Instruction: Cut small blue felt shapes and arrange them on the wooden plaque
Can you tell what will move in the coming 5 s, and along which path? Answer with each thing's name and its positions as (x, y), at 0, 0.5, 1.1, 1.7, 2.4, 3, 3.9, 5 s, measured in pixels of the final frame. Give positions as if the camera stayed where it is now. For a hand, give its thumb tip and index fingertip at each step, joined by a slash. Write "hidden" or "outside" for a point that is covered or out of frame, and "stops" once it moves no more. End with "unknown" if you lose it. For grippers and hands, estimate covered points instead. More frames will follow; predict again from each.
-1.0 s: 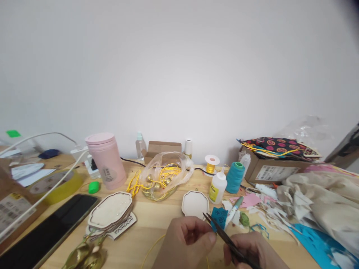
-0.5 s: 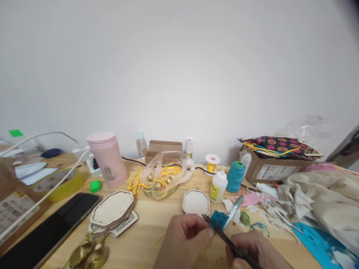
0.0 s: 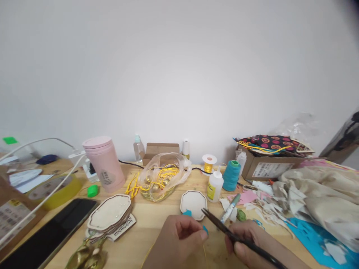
black scissors: hidden (251, 230) (253, 220) (251, 228) (241, 236) (240, 235) (240, 237) (239, 238)
small blue felt piece: (205, 230) (231, 237) (195, 211) (220, 213) (221, 215) (219, 214) (221, 216) (219, 218)
left hand: (206, 232)/(202, 236) (226, 237)/(231, 248) (227, 229)/(231, 234) (223, 216)/(220, 220) (224, 218)/(223, 228) (223, 218)/(222, 229) (222, 219)/(221, 233) (220, 222)/(223, 232)

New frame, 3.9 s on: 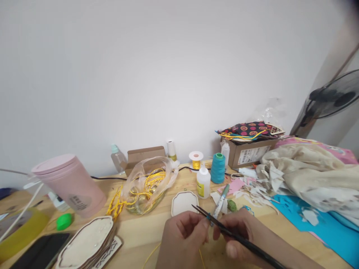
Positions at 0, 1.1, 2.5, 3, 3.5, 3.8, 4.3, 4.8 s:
black scissors: (230, 233) (229, 235) (229, 236) (229, 234) (225, 231) stops
left hand: (211, 220)/(211, 235) (209, 224)/(212, 233) (205, 223)/(208, 234) (209, 219)/(209, 233) (209, 220)/(213, 238) (208, 217)/(210, 225) (207, 217)/(210, 225) (209, 219)/(212, 229)
right hand: (225, 251)/(217, 245) (226, 258)/(220, 250) (223, 255)/(219, 250) (223, 254)/(218, 248) unknown

